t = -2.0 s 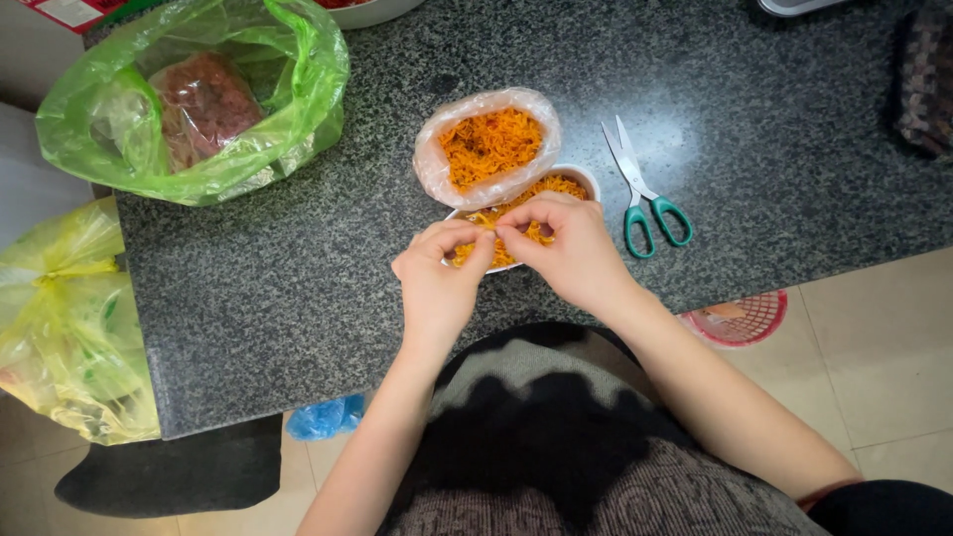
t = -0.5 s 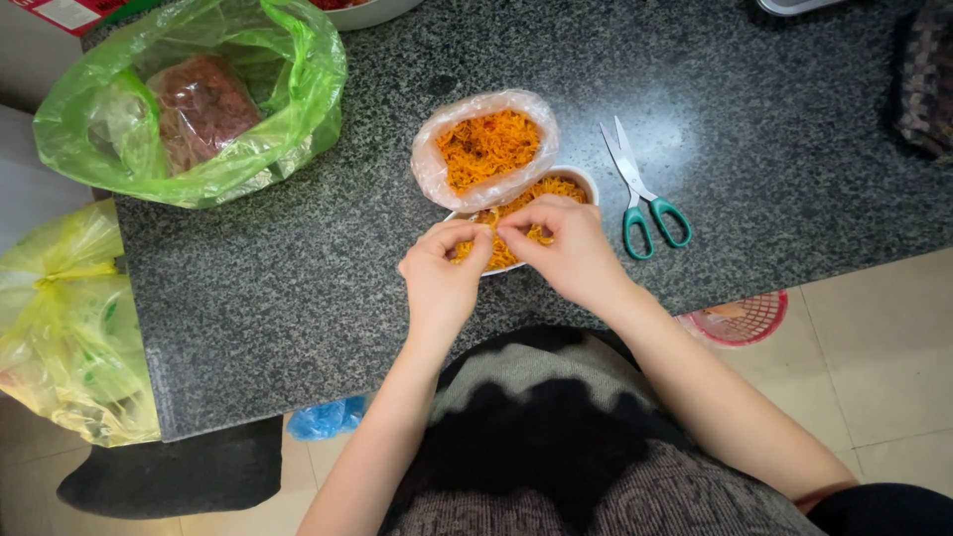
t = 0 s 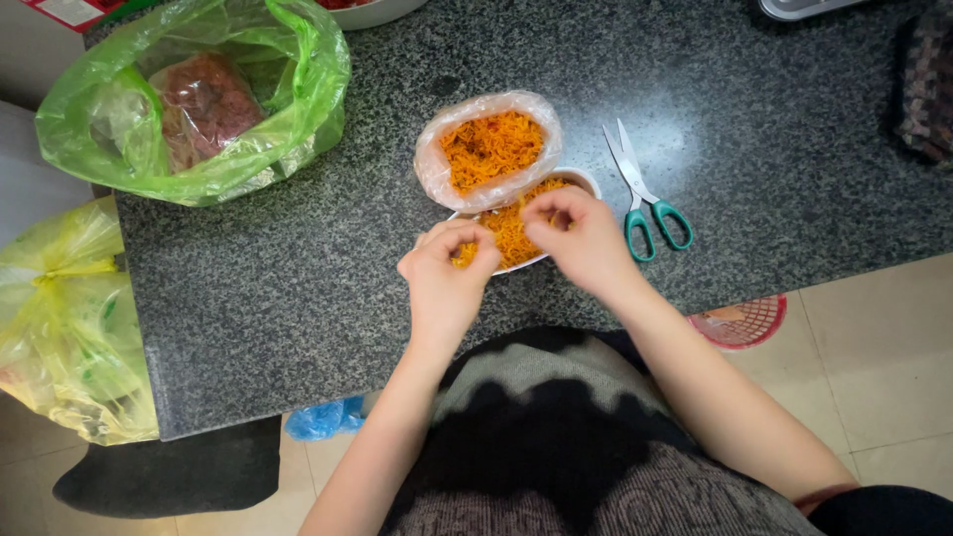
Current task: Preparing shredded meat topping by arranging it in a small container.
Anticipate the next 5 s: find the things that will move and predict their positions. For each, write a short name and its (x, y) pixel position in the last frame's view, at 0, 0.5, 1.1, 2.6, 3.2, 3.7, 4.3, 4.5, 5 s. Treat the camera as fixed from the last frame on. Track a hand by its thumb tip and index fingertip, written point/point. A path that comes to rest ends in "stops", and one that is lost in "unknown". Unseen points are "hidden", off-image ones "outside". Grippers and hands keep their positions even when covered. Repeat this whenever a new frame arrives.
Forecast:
left hand: (491, 244)/(492, 240) (492, 235)/(480, 242) (474, 156)/(470, 162) (507, 222)/(507, 218) (513, 219)/(512, 216) (492, 231)/(496, 222) stops
right hand: (526, 229)/(526, 218) (535, 223)/(550, 216) (551, 211)/(556, 202) (521, 219)/(518, 212) (516, 217)/(518, 213) (553, 203)/(553, 194) (513, 227)/(514, 218) stops

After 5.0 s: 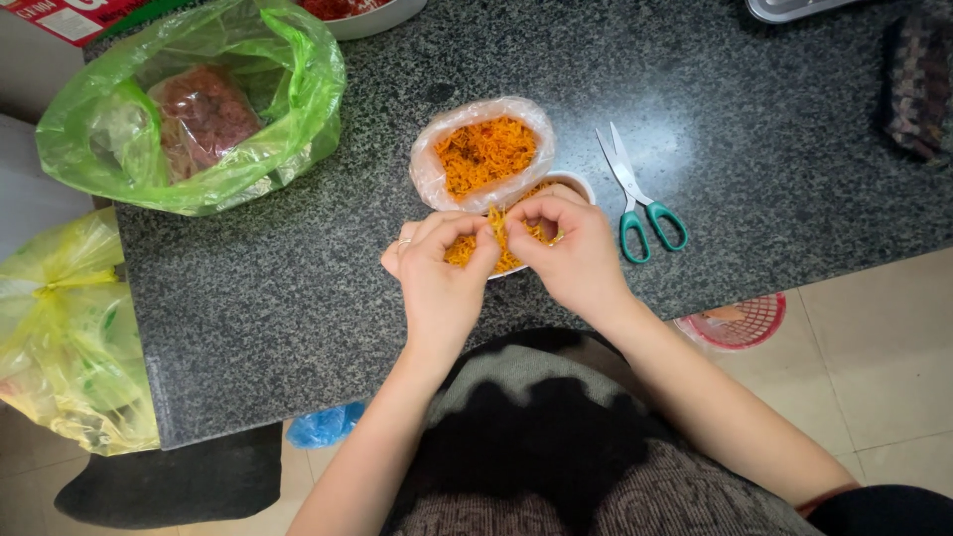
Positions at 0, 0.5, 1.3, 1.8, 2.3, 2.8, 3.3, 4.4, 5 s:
orange shredded meat piece: (497, 223) (472, 221) (503, 218) (487, 223) hidden hidden hidden hidden hidden
left hand: (491, 230)/(492, 228) (464, 230)/(464, 224) (485, 230)/(487, 226) (479, 232)/(478, 222) (483, 242)/(485, 237) (485, 258)/(494, 250) (505, 266)/(504, 260) (519, 163)/(515, 162) (524, 151)/(518, 149)
right hand: (506, 232)/(508, 224) (538, 210)/(535, 197) (532, 220)/(530, 213) (538, 218)/(537, 203) (539, 207)/(543, 212) (541, 218)/(543, 219) (539, 236)/(541, 225) (543, 230)/(545, 218) (552, 215)/(548, 205)

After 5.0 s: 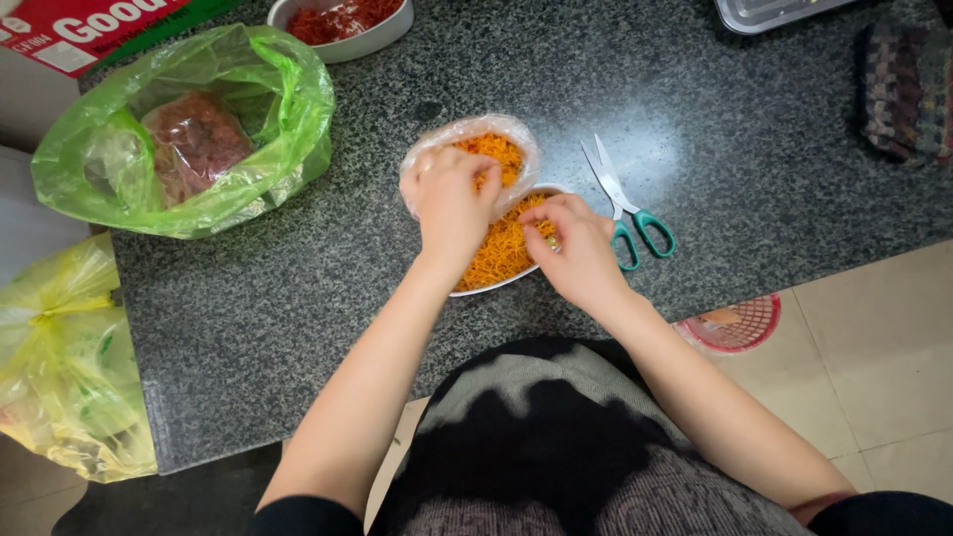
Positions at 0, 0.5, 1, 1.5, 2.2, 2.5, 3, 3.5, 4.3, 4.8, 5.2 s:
left hand: (498, 171)/(493, 170) (485, 229)/(480, 223) (487, 235)/(484, 228) (483, 242)/(480, 238) (484, 247)/(482, 241) (480, 243)/(476, 235) (482, 250)/(482, 244) (465, 254)/(470, 247) (478, 194)/(477, 193) (473, 183)/(462, 175) (468, 209)/(465, 208)
right hand: (528, 233)/(523, 224) (498, 230)/(495, 221) (499, 237)/(501, 230) (491, 241)/(490, 231) (513, 229)/(511, 222) (498, 243)/(492, 236) (503, 235)/(500, 233) (515, 237)/(511, 223) (515, 237)/(517, 223) (527, 236)/(525, 225) (506, 228)/(503, 217)

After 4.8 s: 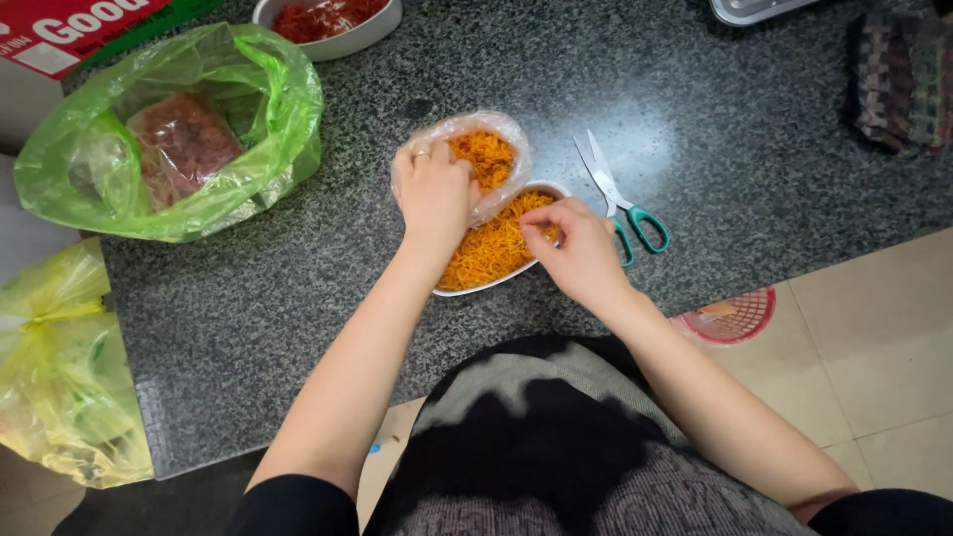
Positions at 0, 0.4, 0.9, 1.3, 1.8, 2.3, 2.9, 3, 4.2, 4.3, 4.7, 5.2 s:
orange shredded meat piece: hidden (471, 207) (484, 221) (484, 224) (480, 232) (484, 229) (475, 229) (477, 234) hidden hidden hidden hidden
left hand: (472, 182)/(462, 174) (467, 207)/(465, 207) (486, 234)/(481, 232) (491, 239)/(482, 235) (485, 245)/(478, 244) (487, 247)/(482, 245) (482, 245)/(475, 244) (477, 246)/(474, 246) (460, 243)/(457, 239) (465, 221)/(462, 218) (485, 165)/(491, 136) (479, 165)/(475, 155)
right hand: (527, 234)/(525, 223) (506, 227)/(503, 216) (493, 231)/(491, 223) (495, 236)/(493, 234) (493, 243)/(494, 240) (491, 238)/(491, 241) (485, 242)/(487, 240) (488, 243)/(489, 238) (522, 230)/(530, 229) (526, 229)/(529, 221) (532, 217)/(536, 207) (524, 222)/(528, 212)

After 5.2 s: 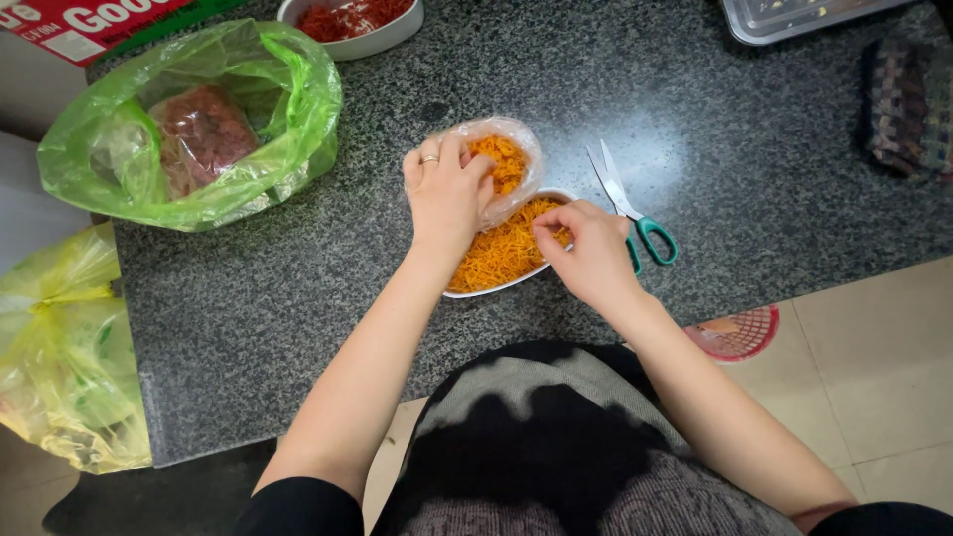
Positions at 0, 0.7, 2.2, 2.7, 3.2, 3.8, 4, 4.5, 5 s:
orange shredded meat piece: hidden hidden (504, 234) (498, 242) (499, 248) (494, 252) (493, 256) (487, 253) (487, 250)
left hand: (490, 177)/(487, 167) (486, 182)/(485, 175) (468, 254)/(465, 249) (485, 256)/(481, 230) (492, 266)/(488, 262) (492, 264)/(487, 258) (494, 265)/(486, 260) (461, 252)/(461, 253) (488, 262)/(477, 258)
right hand: (533, 235)/(538, 226) (507, 159)/(515, 152) (518, 244)/(510, 239) (520, 246)/(510, 249) (520, 241)/(507, 248) (504, 266)/(503, 252) (503, 268)/(503, 256) (513, 265)/(514, 254) (521, 259)/(519, 248)

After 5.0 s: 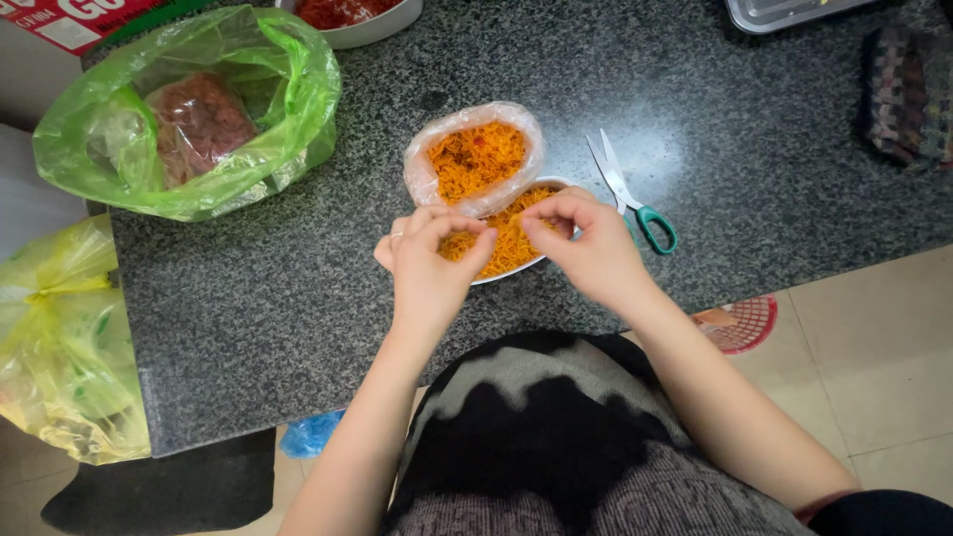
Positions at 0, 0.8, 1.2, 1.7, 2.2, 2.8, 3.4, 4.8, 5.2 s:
orange shredded meat piece: (493, 223) (502, 234) (501, 231) (474, 230) (511, 230) (462, 215) (497, 229) (499, 222) (499, 230)
left hand: (495, 234)/(484, 230) (480, 233)/(481, 234) (468, 227)/(469, 231) (471, 236)/(464, 241) (504, 234)/(511, 231) (450, 219)/(452, 214) (495, 236)/(492, 230) (489, 234)/(489, 219) (500, 236)/(497, 233)
right hand: (527, 232)/(525, 221) (527, 243)/(528, 235) (536, 241)/(535, 232) (577, 215)/(573, 208) (535, 230)/(534, 223) (537, 234)/(544, 223) (510, 242)/(510, 230) (513, 234)/(512, 223) (505, 238)/(502, 228)

